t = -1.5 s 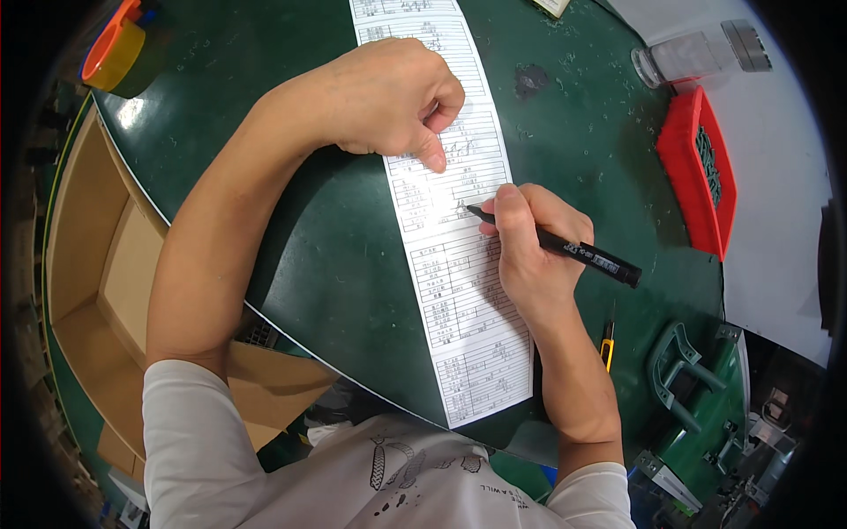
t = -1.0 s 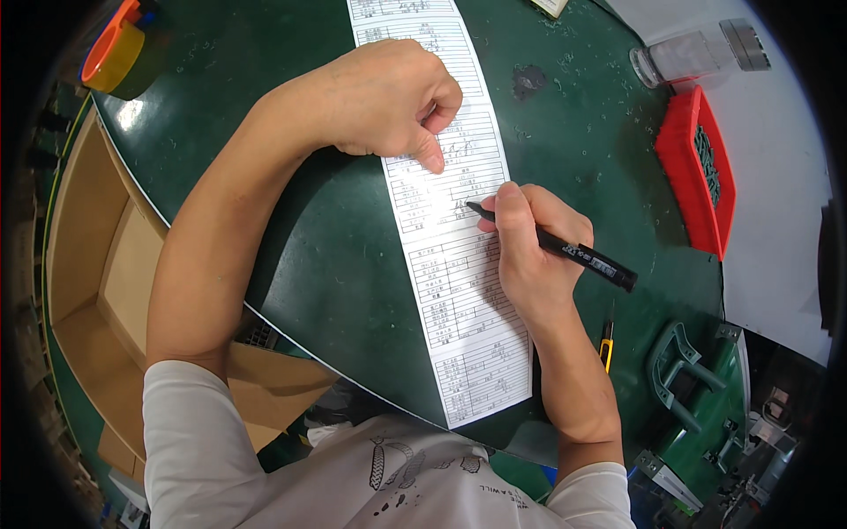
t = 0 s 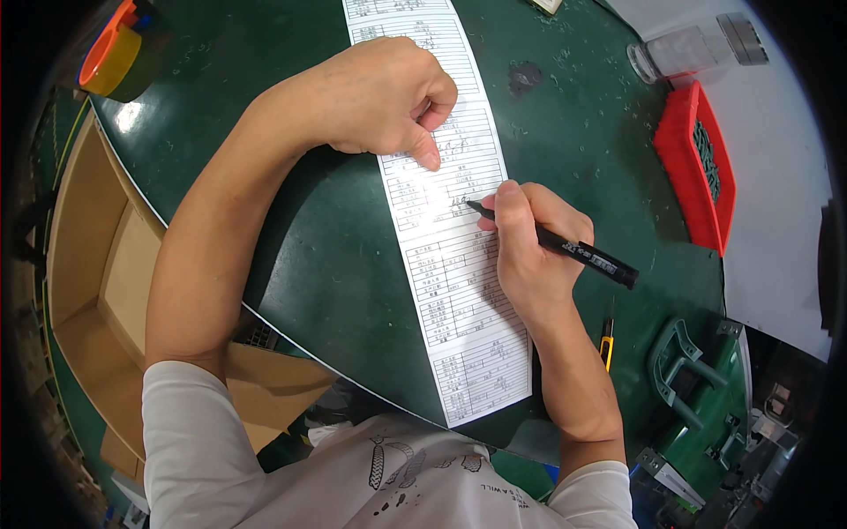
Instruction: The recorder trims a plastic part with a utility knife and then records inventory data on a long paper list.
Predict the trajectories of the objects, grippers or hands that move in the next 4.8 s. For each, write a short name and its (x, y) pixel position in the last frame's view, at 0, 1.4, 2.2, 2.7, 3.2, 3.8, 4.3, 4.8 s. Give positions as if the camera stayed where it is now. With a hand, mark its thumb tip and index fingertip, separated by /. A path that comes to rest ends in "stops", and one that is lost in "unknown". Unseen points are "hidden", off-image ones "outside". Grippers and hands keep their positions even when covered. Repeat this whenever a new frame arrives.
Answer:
black pen: (553, 242) (565, 234) (565, 232) (568, 233) (567, 226) (563, 239) (560, 239) (572, 235)
right hand: (504, 183)/(490, 206) (514, 179)/(501, 208) (515, 178)/(508, 210) (517, 179)/(506, 207) (527, 181)/(508, 186) (523, 181)/(499, 201) (518, 186)/(498, 206) (532, 180)/(509, 206)

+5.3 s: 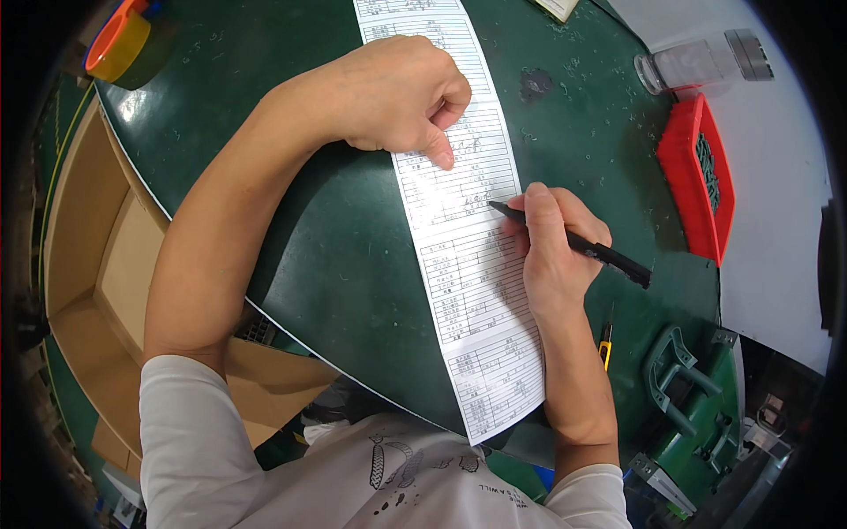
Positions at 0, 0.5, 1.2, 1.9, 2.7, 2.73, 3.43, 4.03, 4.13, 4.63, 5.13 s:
black pen: (572, 239) (570, 237) (566, 237) (578, 237) (581, 232) (573, 230) (546, 244) (423, 422) (398, 433) (501, 452) (506, 453)
long white paper inventory list: (457, 196) (464, 182) (465, 189) (463, 187) (474, 188) (474, 188) (450, 186) (457, 186) (456, 179) (448, 125) (437, 130)
left hand: (432, 167)/(422, 124) (444, 148)/(438, 112) (421, 193)/(420, 143) (420, 190)/(419, 140) (451, 190)/(441, 158) (455, 186)/(442, 157) (467, 144)/(445, 130) (454, 98)/(435, 86) (452, 97)/(434, 84) (441, 105)/(422, 90) (431, 80)/(409, 66)
right hand: (537, 185)/(513, 207) (542, 177)/(514, 194) (532, 179)/(506, 196) (553, 174)/(523, 191) (558, 172)/(543, 165) (539, 169)/(536, 157) (490, 224)/(502, 198) (396, 415)/(378, 398) (376, 420)/(347, 406) (462, 417)/(457, 414) (488, 423)/(494, 411)

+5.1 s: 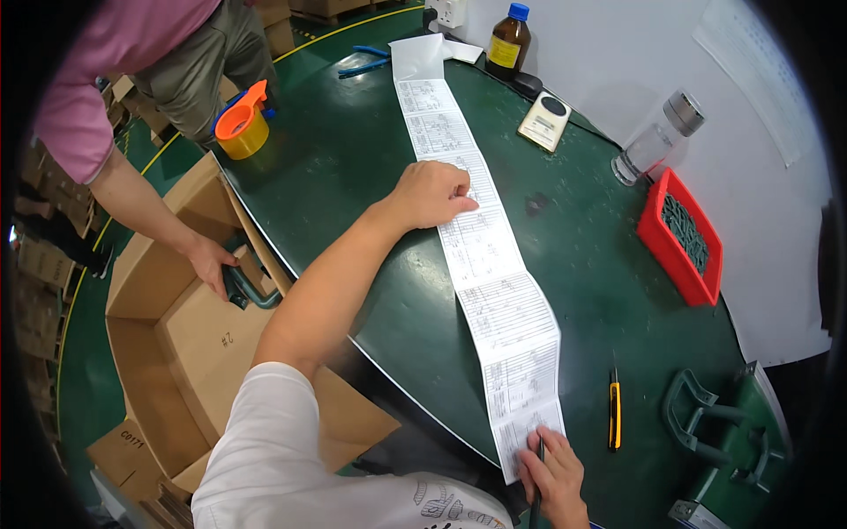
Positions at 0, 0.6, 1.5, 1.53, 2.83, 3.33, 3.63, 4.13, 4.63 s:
black pen: (537, 489) (573, 472) (592, 410) (596, 404) (576, 331) (564, 272) (550, 282) (540, 283) (549, 284)
long white paper inventory list: (476, 238) (488, 251) (504, 258) (503, 258) (489, 262) stops
left hand: (471, 207)/(457, 197) (484, 213)/(478, 204) (509, 237)/(503, 226) (508, 236)/(501, 225) (500, 247)/(497, 240) (490, 243)/(495, 237) stops
right hand: (520, 464)/(524, 451) (561, 467)/(561, 453) (567, 386)/(570, 362) (568, 376)/(568, 353) (560, 304)/(539, 314) (531, 242)/(515, 259) (517, 252)/(504, 269) (505, 256)/(497, 274) (514, 252)/(503, 273)

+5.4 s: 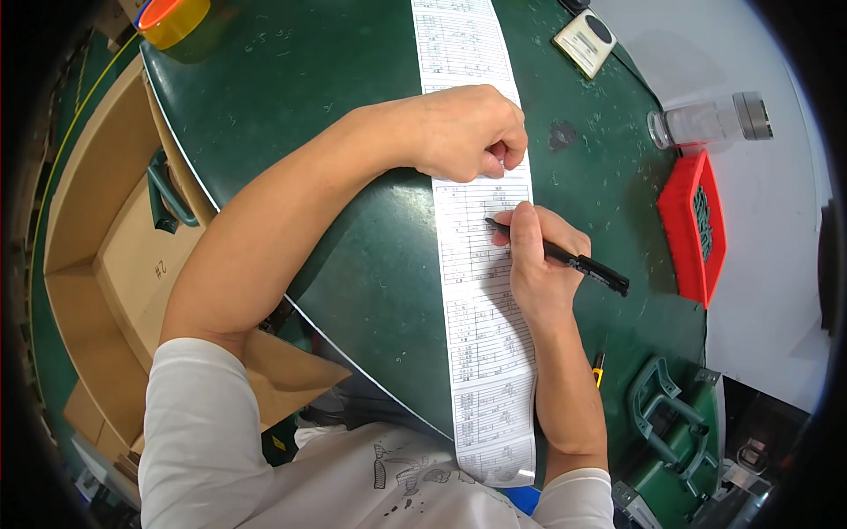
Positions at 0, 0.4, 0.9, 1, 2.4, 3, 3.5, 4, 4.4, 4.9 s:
black pen: (557, 253) (557, 254) (560, 252) (560, 252) (564, 252) (571, 248) (576, 252) (569, 253) (568, 252) (583, 249)
left hand: (487, 169)/(495, 162) (487, 169)/(495, 163) (487, 169)/(494, 161) (487, 168)/(494, 160) (489, 170)/(497, 160) (489, 169)/(496, 161) (488, 171)/(496, 160) (484, 194)/(497, 162) stops
right hand: (520, 200)/(501, 222) (520, 203)/(500, 225) (523, 199)/(504, 226) (523, 199)/(504, 225) (531, 199)/(511, 222) (538, 197)/(517, 222) (543, 199)/(521, 226) (533, 203)/(509, 224) (535, 202)/(513, 225) (552, 202)/(524, 221)

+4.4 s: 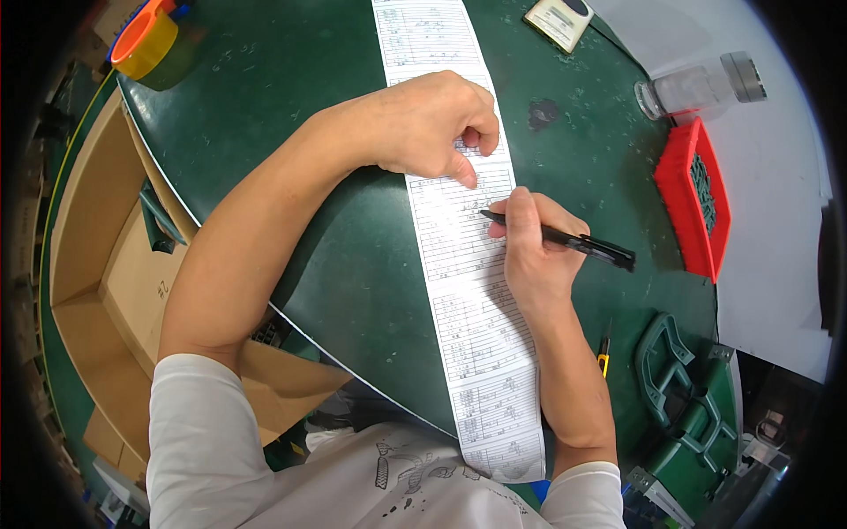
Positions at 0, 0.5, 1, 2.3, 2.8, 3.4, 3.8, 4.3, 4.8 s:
black pen: (559, 237) (575, 232) (566, 234) (563, 238) (558, 239) (574, 234) (601, 228) (543, 245) (552, 249)
left hand: (465, 184)/(476, 150) (466, 184)/(477, 150) (465, 185)/(475, 149) (464, 136)/(466, 125) (459, 145)/(458, 133) (465, 162)/(460, 140) (446, 200)/(447, 156) stops
right hand: (518, 187)/(498, 213) (537, 185)/(510, 208) (527, 186)/(502, 206) (521, 192)/(497, 210) (514, 195)/(496, 214) (539, 187)/(510, 212) (562, 179)/(527, 205) (498, 198)/(480, 220) (507, 201)/(488, 226)

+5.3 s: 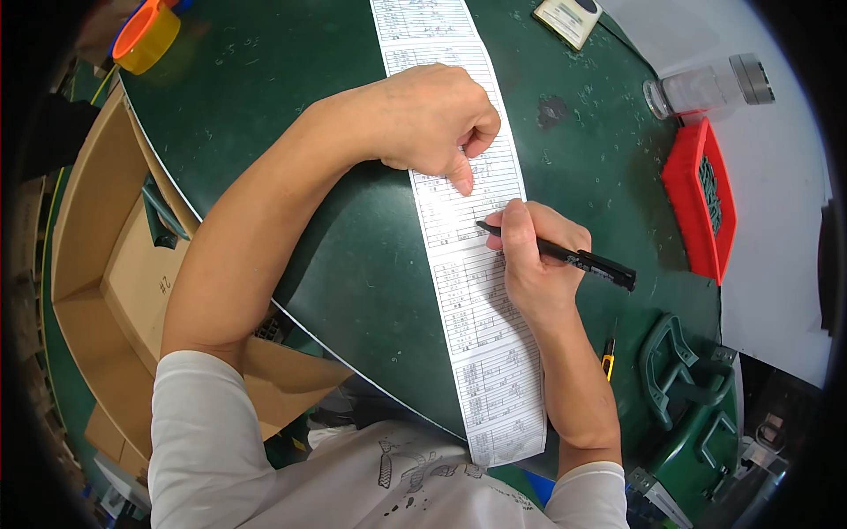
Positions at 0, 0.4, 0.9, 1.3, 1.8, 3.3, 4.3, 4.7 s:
black pen: (556, 251) (555, 253) (559, 250) (564, 250) (563, 247) (573, 245) stops
right hand: (507, 201)/(495, 225) (507, 204)/(495, 229) (511, 199)/(497, 223) (517, 200)/(504, 228) (520, 199)/(500, 220) stops

